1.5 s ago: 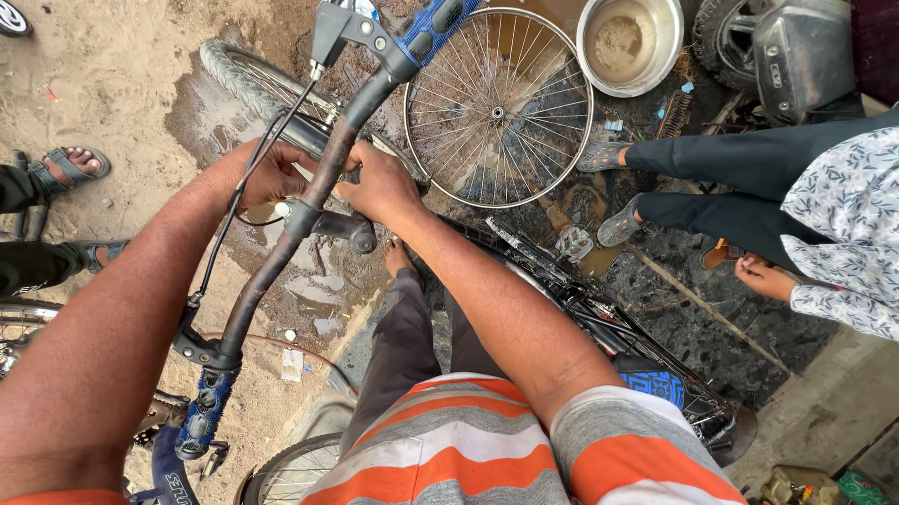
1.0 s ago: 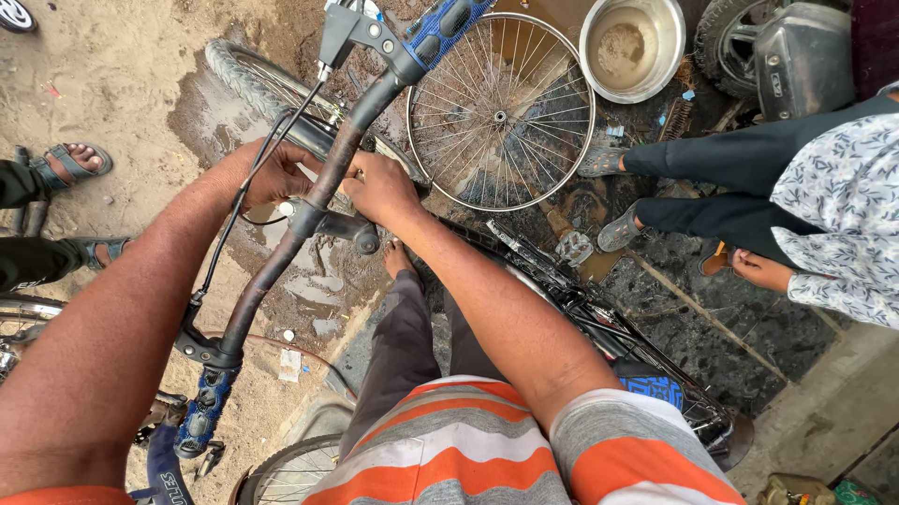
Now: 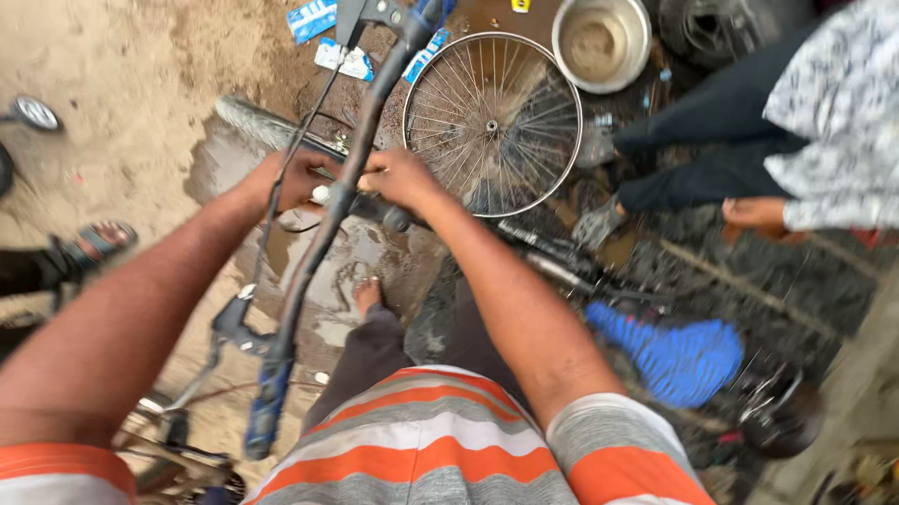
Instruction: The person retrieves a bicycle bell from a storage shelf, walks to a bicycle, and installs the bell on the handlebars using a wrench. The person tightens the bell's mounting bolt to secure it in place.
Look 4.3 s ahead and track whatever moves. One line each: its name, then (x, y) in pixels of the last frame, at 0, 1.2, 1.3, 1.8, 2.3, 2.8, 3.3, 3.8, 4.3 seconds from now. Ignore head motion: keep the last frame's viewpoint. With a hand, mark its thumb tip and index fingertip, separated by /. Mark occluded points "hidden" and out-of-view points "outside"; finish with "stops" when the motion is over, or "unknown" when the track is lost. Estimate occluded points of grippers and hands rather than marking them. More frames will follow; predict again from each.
small silver wrench: (323, 173) (355, 285) (353, 281) hidden hidden hidden hidden hidden hidden
left hand: (337, 190)/(355, 175) (357, 287)/(361, 272) (357, 282)/(359, 266) (321, 245)/(322, 211) (327, 230)/(330, 209) (328, 227)/(331, 207) (341, 217)/(329, 199) (340, 206)/(332, 203) (338, 207)/(331, 203)
right hand: (365, 180)/(368, 174) (362, 303)/(361, 286) (360, 299)/(360, 284) (364, 218)/(365, 210) (350, 201)/(355, 191) (348, 199)/(351, 196) (352, 207)/(348, 200) (352, 216)/(343, 198) (350, 208)/(341, 198)

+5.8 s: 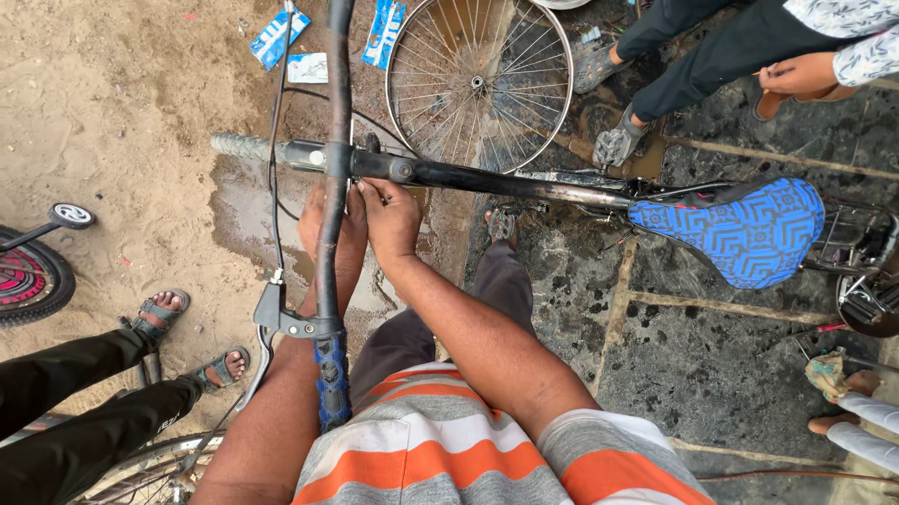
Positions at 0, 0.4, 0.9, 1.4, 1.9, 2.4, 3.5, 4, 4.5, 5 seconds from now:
small silver wrench: hidden hidden hidden hidden hidden hidden (415, 251) (376, 216) (366, 211) (355, 206)
left hand: (352, 189)/(339, 183) (354, 189)/(343, 183) (344, 195)/(335, 185) (335, 195)/(332, 183) (337, 195)/(334, 189) (336, 186)/(334, 188) (343, 191)/(341, 189) (337, 190)/(340, 188) (338, 194)/(332, 191) (339, 197)/(334, 194)
right hand: (364, 186)/(363, 180) (364, 188)/(363, 179) (367, 176)/(363, 187) (382, 181)/(368, 199) (356, 180)/(355, 186) (358, 180)/(351, 187) (413, 240)/(402, 238) (372, 215)/(370, 217) (354, 202)/(353, 198) (350, 215)/(348, 217)

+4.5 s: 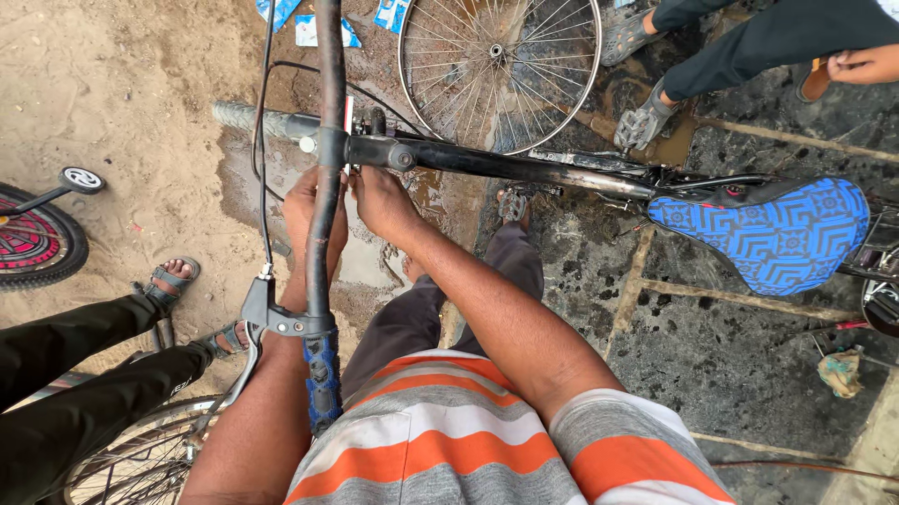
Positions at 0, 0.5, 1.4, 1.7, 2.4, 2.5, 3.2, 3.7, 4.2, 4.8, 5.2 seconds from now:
small silver wrench: (370, 190) (359, 185) hidden hidden hidden hidden (359, 208) (360, 188) (360, 195) (375, 201) (373, 198)
right hand: (357, 180)/(357, 176) (353, 194)/(351, 197) (364, 180)/(360, 165) (361, 178)/(358, 171) (359, 183)/(356, 173) (361, 180)/(357, 169) (355, 201)/(356, 209) (367, 191)/(361, 187) (364, 186)/(355, 180) (369, 201)/(370, 203) (363, 184)/(360, 169)

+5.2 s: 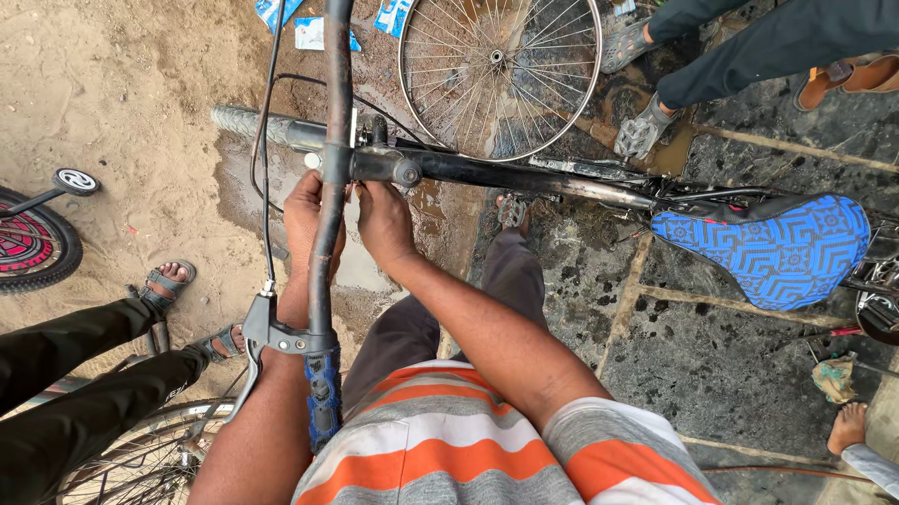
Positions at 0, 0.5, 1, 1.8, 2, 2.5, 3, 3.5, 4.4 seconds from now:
black bicycle with blue seat and grips: (499, 175) (499, 175) (499, 175) (499, 175) (499, 175) (499, 175) (499, 175) (500, 174) (512, 150)
small silver wrench: (372, 207) (369, 203) (367, 199) hidden hidden hidden (366, 205) (374, 213) (402, 132)
left hand: (347, 180)/(343, 190) (348, 181)/(346, 185) (345, 181)/(348, 189) (346, 182)/(348, 185) (346, 181)/(348, 185) (349, 183)/(347, 185) (344, 184)/(346, 193) (345, 189)/(344, 191) (370, 166)/(353, 160)
right hand: (362, 193)/(359, 177) (360, 191)/(356, 188) (365, 209)/(365, 198) (363, 188)/(362, 176) (362, 198)/(362, 179) (363, 187)/(359, 184) (363, 223)/(372, 195) (387, 221)/(385, 206) (381, 138)/(385, 135)

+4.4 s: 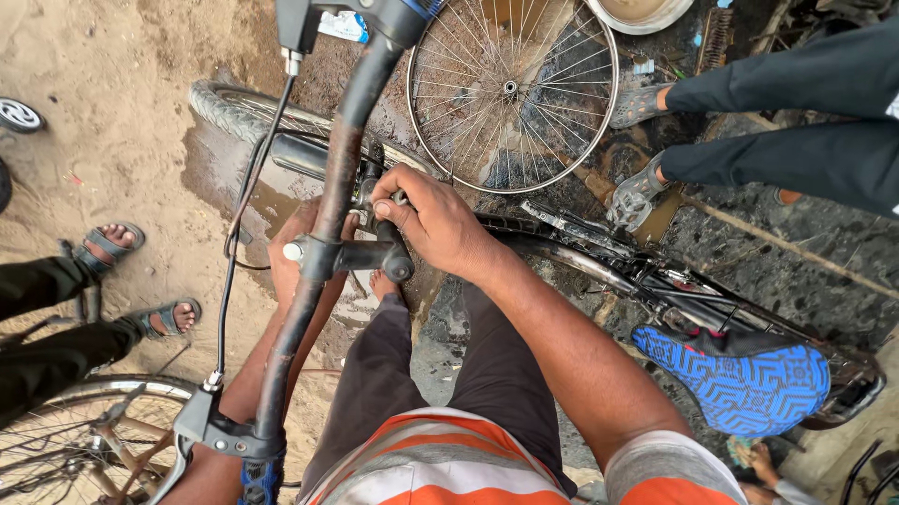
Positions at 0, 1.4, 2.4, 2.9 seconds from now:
small silver wrench: (398, 199) (386, 222) (402, 186) hidden
left hand: (356, 221)/(338, 208) (348, 217)/(336, 199) (355, 212)/(344, 194) (372, 217)/(366, 203)
right hand: (373, 204)/(379, 198) (379, 227)/(359, 215) (381, 191)/(382, 184) (407, 204)/(406, 187)

